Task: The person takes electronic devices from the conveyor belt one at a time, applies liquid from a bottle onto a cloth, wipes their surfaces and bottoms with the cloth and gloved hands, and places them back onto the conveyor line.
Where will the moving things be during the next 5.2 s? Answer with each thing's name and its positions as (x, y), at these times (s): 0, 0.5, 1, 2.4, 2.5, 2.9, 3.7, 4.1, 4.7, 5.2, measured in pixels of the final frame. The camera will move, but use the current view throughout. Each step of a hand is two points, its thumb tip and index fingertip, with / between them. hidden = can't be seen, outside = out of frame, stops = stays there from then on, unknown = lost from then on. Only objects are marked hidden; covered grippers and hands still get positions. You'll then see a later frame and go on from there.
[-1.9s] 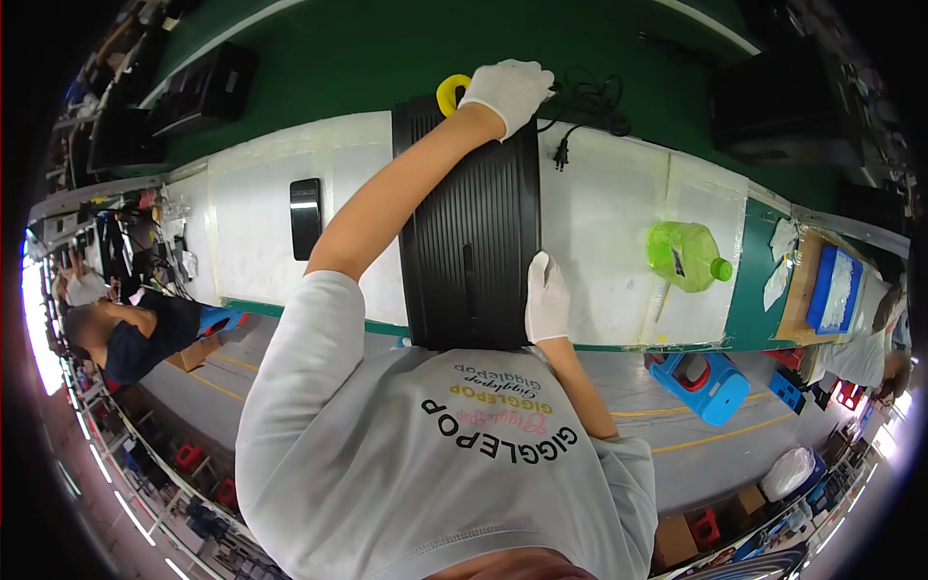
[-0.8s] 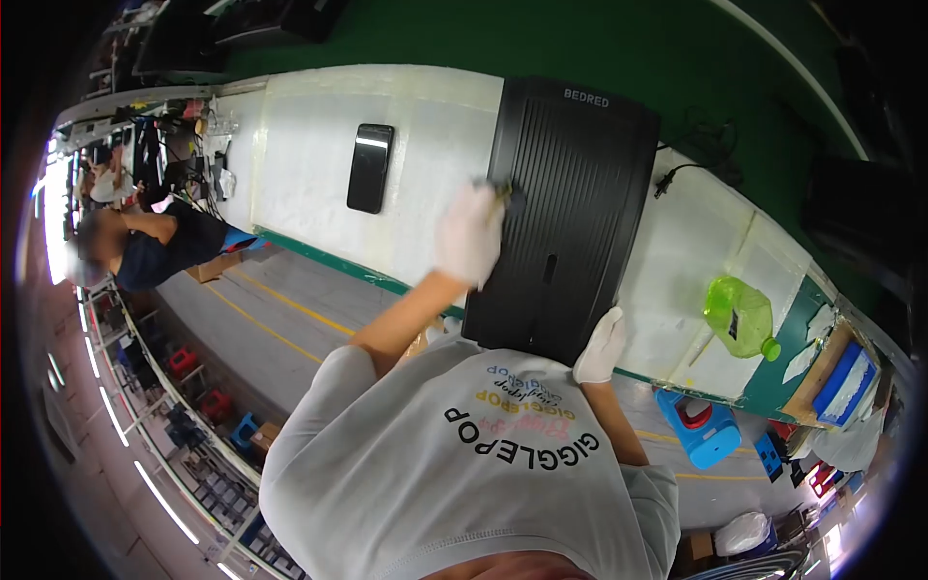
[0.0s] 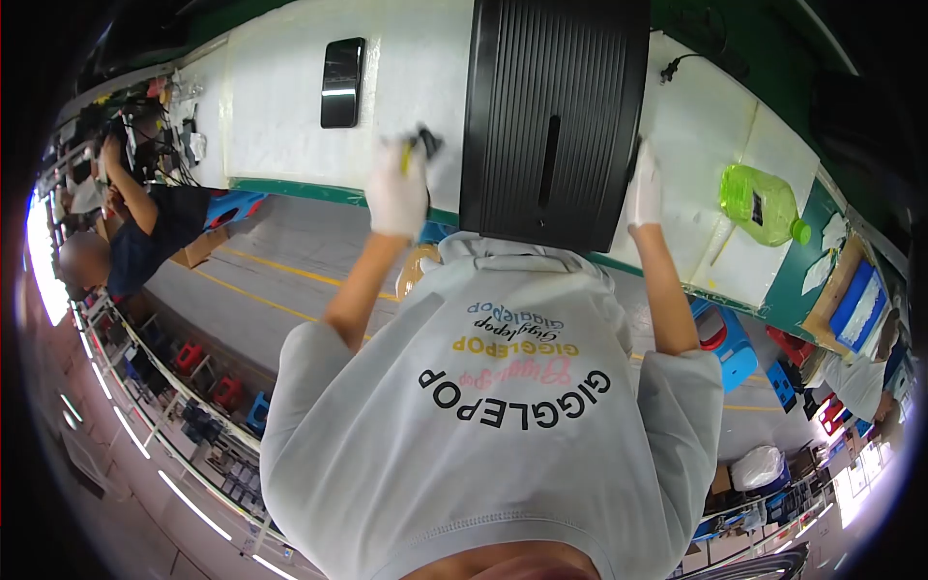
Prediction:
black ribbed electronic appliance: (555, 116) (565, 103) (541, 106) (625, 130) (628, 136) (627, 136) (567, 108) stops
yellow and gray cloth: (416, 148) (404, 94) stops
left hand: (423, 150)/(413, 145) (472, 75)/(502, 84) (476, 101)/(460, 77) (605, 117)/(601, 63) (567, 74)/(555, 43) (553, 78)/(578, 99) (493, 81)/(491, 68) (485, 96)/(500, 86) (479, 97)/(494, 110) (475, 106)/(485, 114)
right hand: (654, 136)/(622, 132) (658, 97)/(629, 100) (641, 70)/(589, 67) (717, 121)/(683, 101) (723, 117)/(690, 104) (721, 113)/(687, 99) (630, 99)/(634, 90) (638, 99)/(642, 93) stops

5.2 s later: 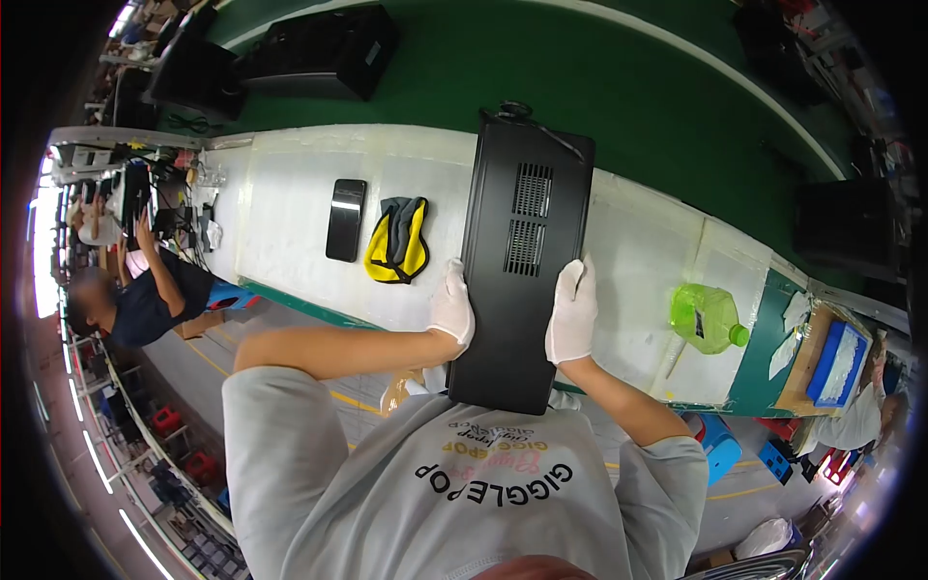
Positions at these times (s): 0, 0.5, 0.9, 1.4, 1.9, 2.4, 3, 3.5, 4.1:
black ribbed electronic appliance: (519, 264) (516, 263) (515, 270) (522, 260) (593, 127) (619, 89) (631, 110) (647, 141) (677, 119)
yellow and gray cloth: (396, 241) (396, 241) (396, 241) (396, 241) (396, 241) (396, 241) (410, 129) (673, 24) (704, 69)
left hand: (449, 265)/(459, 268) (509, 116)/(528, 113) (462, 158)/(448, 138) (456, 155)/(447, 136) (502, 37)/(487, 37) (482, 125)/(463, 102) (424, 111)/(405, 102) (755, 90)/(758, 86) (768, 144)/(767, 139)
right hand: (569, 263)/(582, 250) (611, 330)/(579, 337) (564, 352)/(553, 362) (605, 340)/(603, 315) (735, 139)/(709, 97) (709, 88)/(688, 60) (747, 112)/(690, 76) (743, 134)/(727, 97) (812, 143)/(728, 87)

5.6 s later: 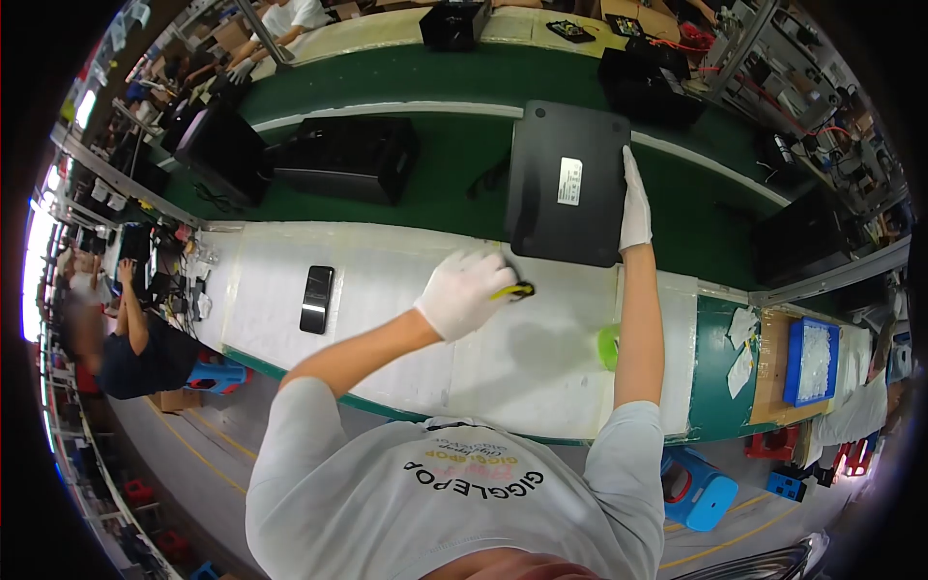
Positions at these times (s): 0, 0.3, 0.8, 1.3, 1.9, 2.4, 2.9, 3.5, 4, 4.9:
black ribbed electronic appliance: (568, 183) (573, 145) (563, 138) (601, 148) stops
yellow and gray cloth: (508, 286) (443, 309) (366, 305) (361, 330) stops
left hand: (503, 290)/(501, 285) (445, 309)/(438, 305) (371, 309)/(361, 300) (461, 376)/(457, 353) (462, 370)/(463, 349) (457, 375)/(460, 357) (455, 375)/(458, 353) (453, 374)/(455, 356) (453, 374)/(456, 357) (442, 338)/(438, 318)
right hand: (632, 150)/(611, 143) (612, 108)/(620, 120) (632, 94)/(613, 86) (860, 346)/(263, 540) unknown

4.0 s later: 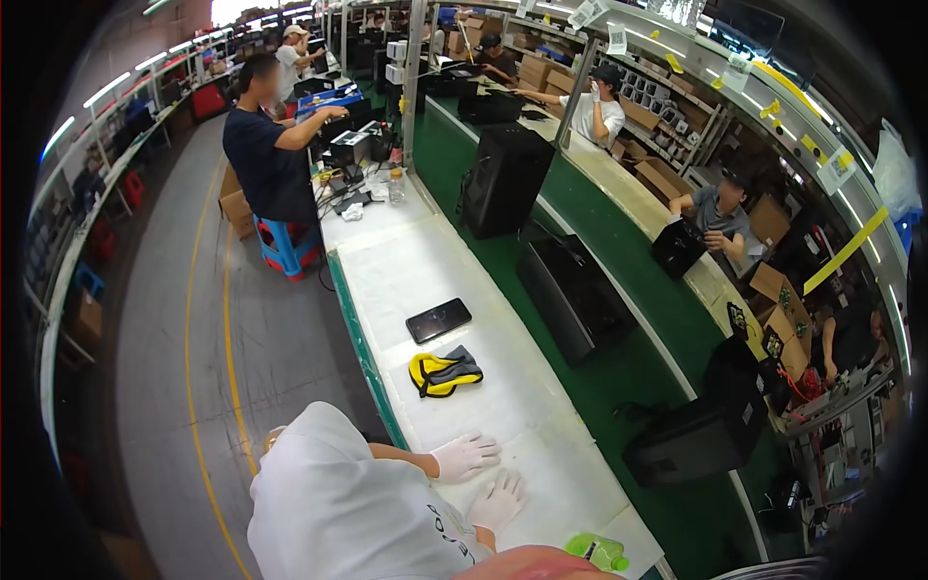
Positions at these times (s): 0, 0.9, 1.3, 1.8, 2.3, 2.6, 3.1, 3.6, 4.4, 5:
black ribbed electronic appliance: (574, 296) (574, 296) (574, 296) (601, 283) (596, 298) (609, 292) (642, 279) (661, 268) (615, 300) (621, 352)
left hand: (483, 467)/(496, 459) (503, 440)/(513, 427) (617, 343)/(621, 330) (525, 241)/(523, 243) (538, 264)/(540, 275) (561, 257)/(564, 266) (623, 280)/(613, 280) (651, 349)/(633, 306) (586, 459)/(602, 429) (588, 367)/(606, 341)
right hand: (492, 485)/(507, 473) (542, 453)/(561, 447) (576, 407)/(579, 409) (623, 347)/(623, 360) (621, 351)/(617, 359) (628, 373)/(626, 381) (668, 303)/(664, 316) (680, 313)/(682, 328) (647, 402)/(668, 375) (647, 382)/(640, 386)

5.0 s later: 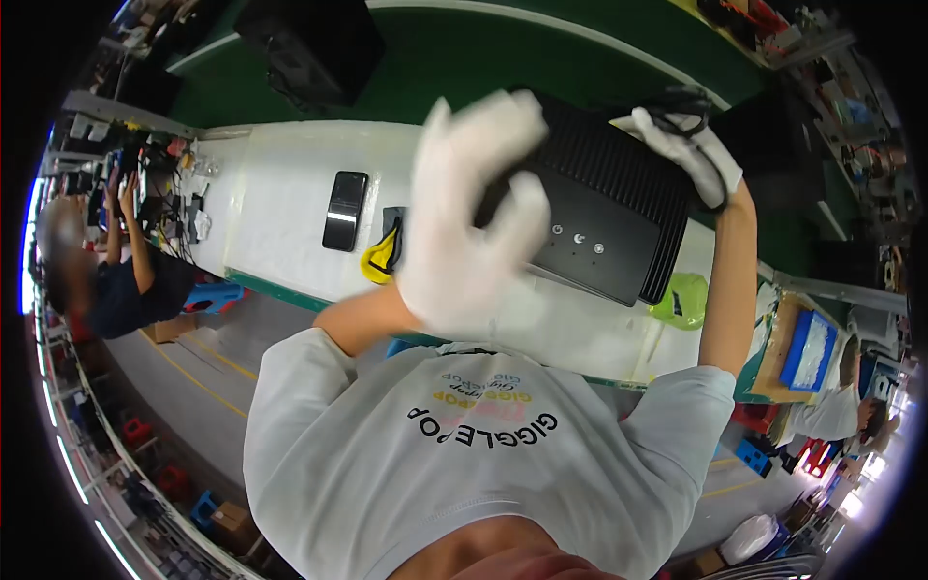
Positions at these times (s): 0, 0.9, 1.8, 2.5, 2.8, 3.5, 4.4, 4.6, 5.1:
black ribbed electronic appliance: (587, 203) (553, 229) (524, 212) (510, 248) (508, 257) (507, 253) (531, 254) (552, 260) (572, 274)
left hand: (531, 195)/(525, 130) (442, 160)/(466, 141) (453, 153)/(485, 169) (452, 211)/(468, 219) (453, 214)/(467, 224) (450, 220)/(477, 227) (495, 242)/(482, 220) (548, 293)/(552, 241) (514, 225)/(530, 239)
right hand: (630, 120)/(618, 123) (609, 249)/(597, 239) (599, 174)/(569, 177) (574, 257)/(552, 261) (575, 253)/(553, 259) (567, 243)/(536, 240) (579, 272)/(548, 267) (613, 268)/(587, 262) (639, 250)/(613, 244)

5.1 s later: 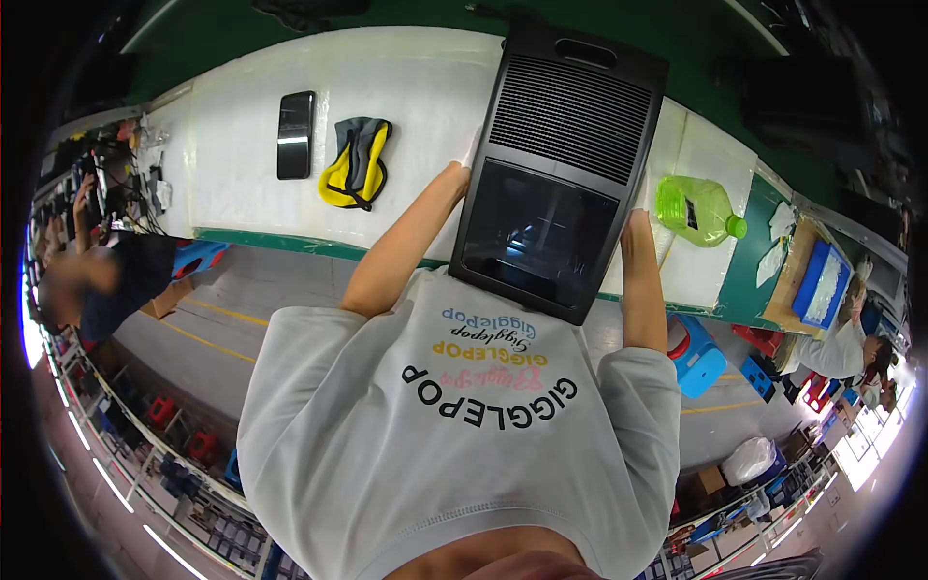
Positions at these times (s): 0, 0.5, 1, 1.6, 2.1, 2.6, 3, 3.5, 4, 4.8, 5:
black ribbed electronic appliance: (560, 174) (484, 142) (531, 152) (530, 154) (525, 158) (593, 64) outside outside outside (707, 9) outside
yellow and gray cloth: (355, 162) (355, 162) (355, 162) (355, 162) (355, 162) (355, 162) (355, 162) (362, 147) outside hidden (793, 35)
left hand: (487, 120)/(509, 135) (454, 112)/(407, 78) (455, 152)/(460, 138) (467, 104)/(440, 76) (467, 88)/(453, 81) outside outside (385, 136)/(358, 117) outside (773, 32)/(776, 36) (744, 62)/(747, 65)
right hand: (644, 148)/(611, 139) (588, 116)/(563, 107) (611, 155)/(573, 142) (612, 163)/(590, 147) (579, 252)/(560, 240) (787, 105)/(703, 48) (767, 6)/outside outside (793, 18)/outside (827, 59)/outside (824, 52)/outside

